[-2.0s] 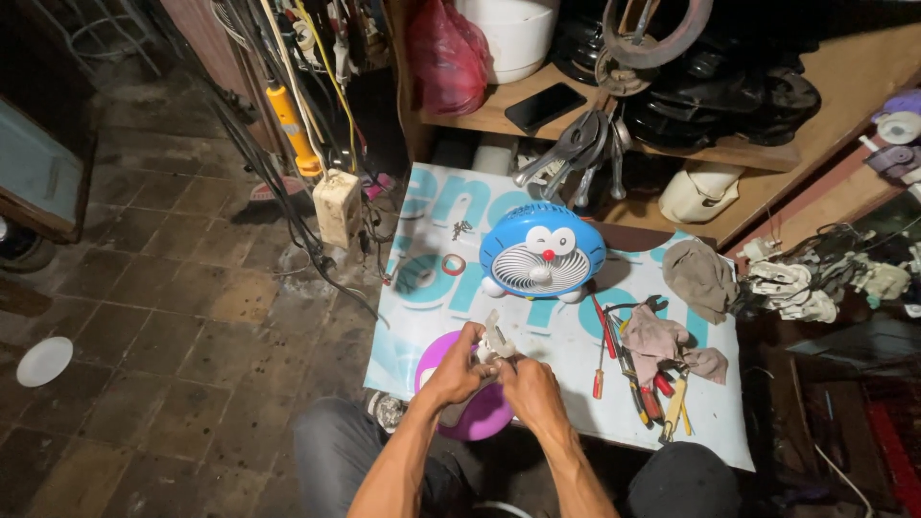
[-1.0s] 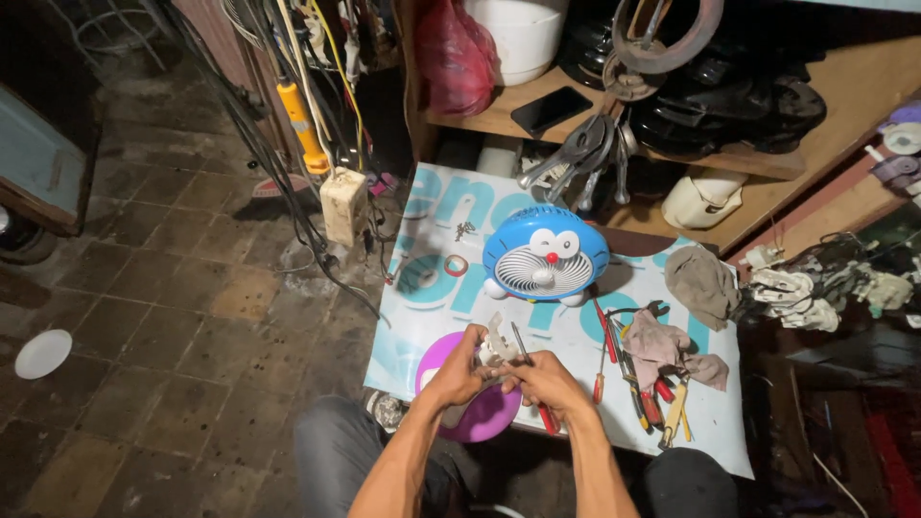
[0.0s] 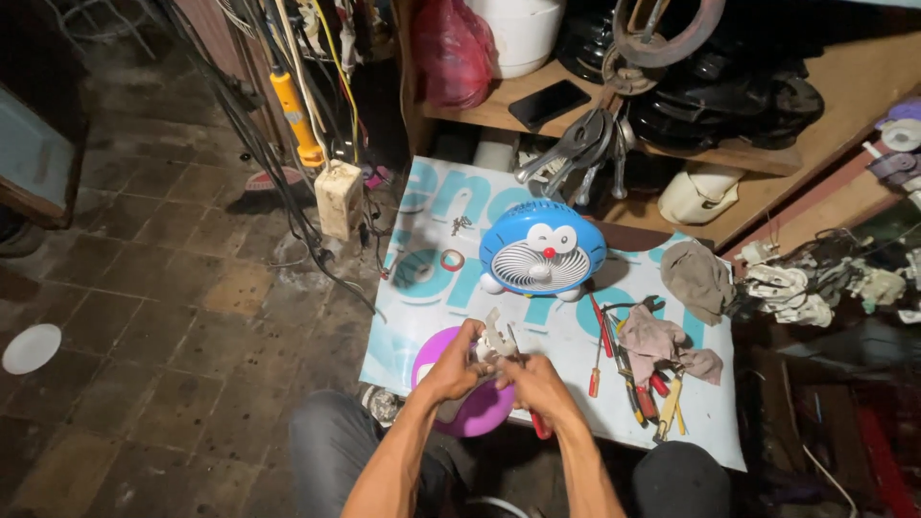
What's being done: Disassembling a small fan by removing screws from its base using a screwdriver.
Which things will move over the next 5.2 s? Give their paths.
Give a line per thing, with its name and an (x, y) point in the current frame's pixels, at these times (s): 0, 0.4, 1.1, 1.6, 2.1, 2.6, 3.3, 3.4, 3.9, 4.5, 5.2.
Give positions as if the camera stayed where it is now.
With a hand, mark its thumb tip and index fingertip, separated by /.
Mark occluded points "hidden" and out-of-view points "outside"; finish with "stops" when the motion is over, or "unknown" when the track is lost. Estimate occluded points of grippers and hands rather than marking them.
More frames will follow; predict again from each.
right hand: (497, 357)/(490, 370) (495, 363)/(505, 368) (487, 363)/(496, 366) (497, 358)/(497, 369) (500, 357)/(494, 376) (501, 361)/(492, 371) (505, 368)/(506, 372) (500, 367)/(510, 373) (495, 366)/(505, 364) (507, 362)/(490, 370) (497, 362)/(495, 366)

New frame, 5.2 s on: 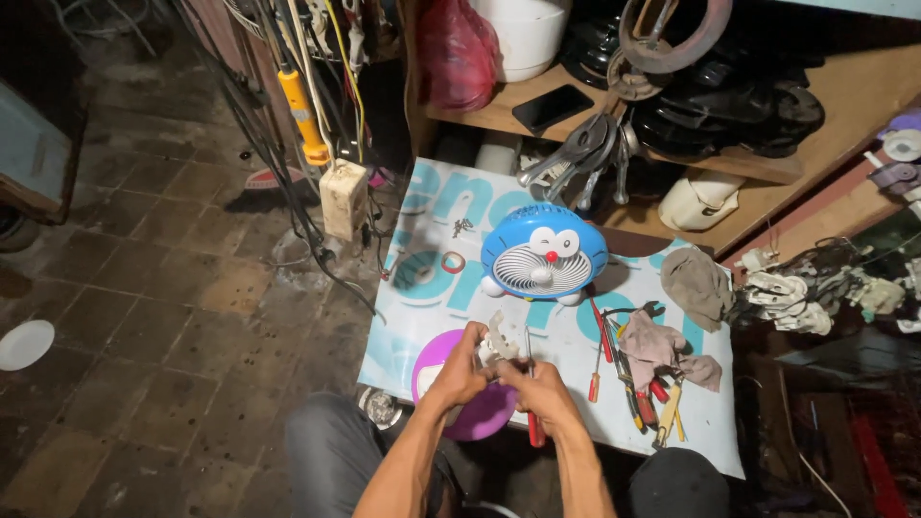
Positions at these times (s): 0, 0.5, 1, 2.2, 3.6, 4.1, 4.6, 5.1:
large red-handled screwdriver: (532, 397) (531, 394) (533, 391) (534, 407) (527, 393) (528, 393) (532, 386) (564, 404)
right hand: (498, 365)/(496, 370) (499, 369)/(495, 385) (498, 369)/(506, 369) (504, 365)/(494, 367) (506, 365)/(508, 380) (502, 363)/(504, 381) (502, 363)/(506, 372) (538, 391)/(543, 393)

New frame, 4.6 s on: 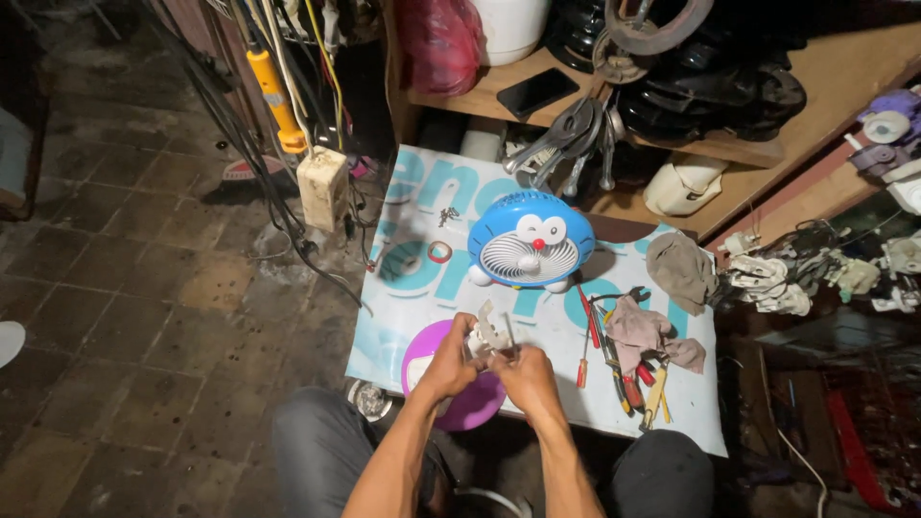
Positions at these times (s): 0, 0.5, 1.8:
large red-handled screwdriver: (520, 374) (552, 391) (605, 383)
left hand: (489, 362)/(477, 333) (497, 362)/(481, 333) (514, 353)/(505, 328)
right hand: (489, 352)/(494, 361) (526, 379)/(531, 380) (471, 360)/(533, 287)

